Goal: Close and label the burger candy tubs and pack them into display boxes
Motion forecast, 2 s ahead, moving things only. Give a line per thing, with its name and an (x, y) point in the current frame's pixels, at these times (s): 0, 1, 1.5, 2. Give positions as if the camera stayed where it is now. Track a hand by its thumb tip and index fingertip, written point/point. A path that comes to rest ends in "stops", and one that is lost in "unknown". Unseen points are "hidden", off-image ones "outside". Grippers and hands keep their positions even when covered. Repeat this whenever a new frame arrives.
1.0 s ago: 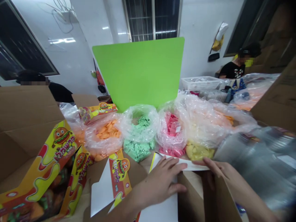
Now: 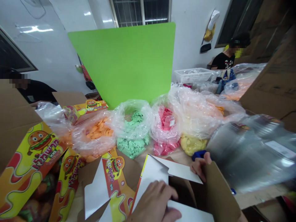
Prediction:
open cardboard display box with burger print: (178, 194) (158, 203) (164, 206) (169, 205)
left hand: (180, 221)/(180, 208) (138, 191)/(144, 190) (138, 209)/(133, 172) (131, 204)/(118, 169)
right hand: (207, 149)/(205, 175) outside/(162, 199) outside/(165, 196) (208, 197)/(199, 170)

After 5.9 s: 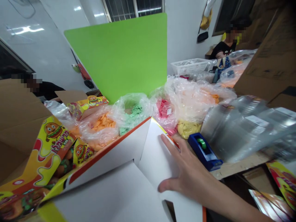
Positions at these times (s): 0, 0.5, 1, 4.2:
open cardboard display box with burger print: (134, 182) (136, 166) (153, 179) (139, 170)
right hand: (162, 186)/(161, 138) (158, 166)/(158, 139) (176, 165)/(171, 157) unknown

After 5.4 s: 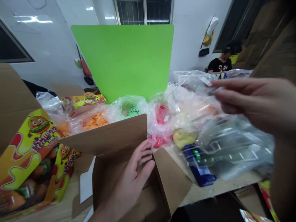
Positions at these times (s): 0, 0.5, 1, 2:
open cardboard display box with burger print: (129, 176) (114, 182) (121, 181) (128, 181)
clear plastic insert tray: (217, 120) (167, 159) (128, 190) (135, 199)
left hand: (150, 161)/(149, 144) (102, 177)/(99, 163) unknown

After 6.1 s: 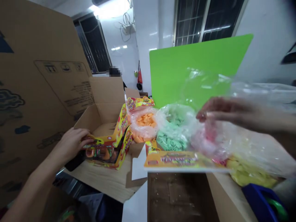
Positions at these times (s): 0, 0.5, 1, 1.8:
open cardboard display box with burger print: (103, 120) (166, 139) (182, 158) (199, 155)
clear plastic insert tray: (210, 108) (212, 118) (214, 133) (192, 176)
left hand: (95, 139)/(91, 139) (179, 192)/(180, 187) (206, 219)/(190, 201) (171, 207)/(164, 209)

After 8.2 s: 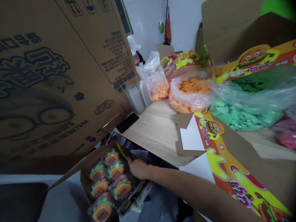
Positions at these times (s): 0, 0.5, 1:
display box filled with burger candy tubs: (110, 182) (111, 182) (118, 166)
right hand: (129, 173)/(129, 167) (132, 168)/(132, 163) (214, 146)/(211, 141)

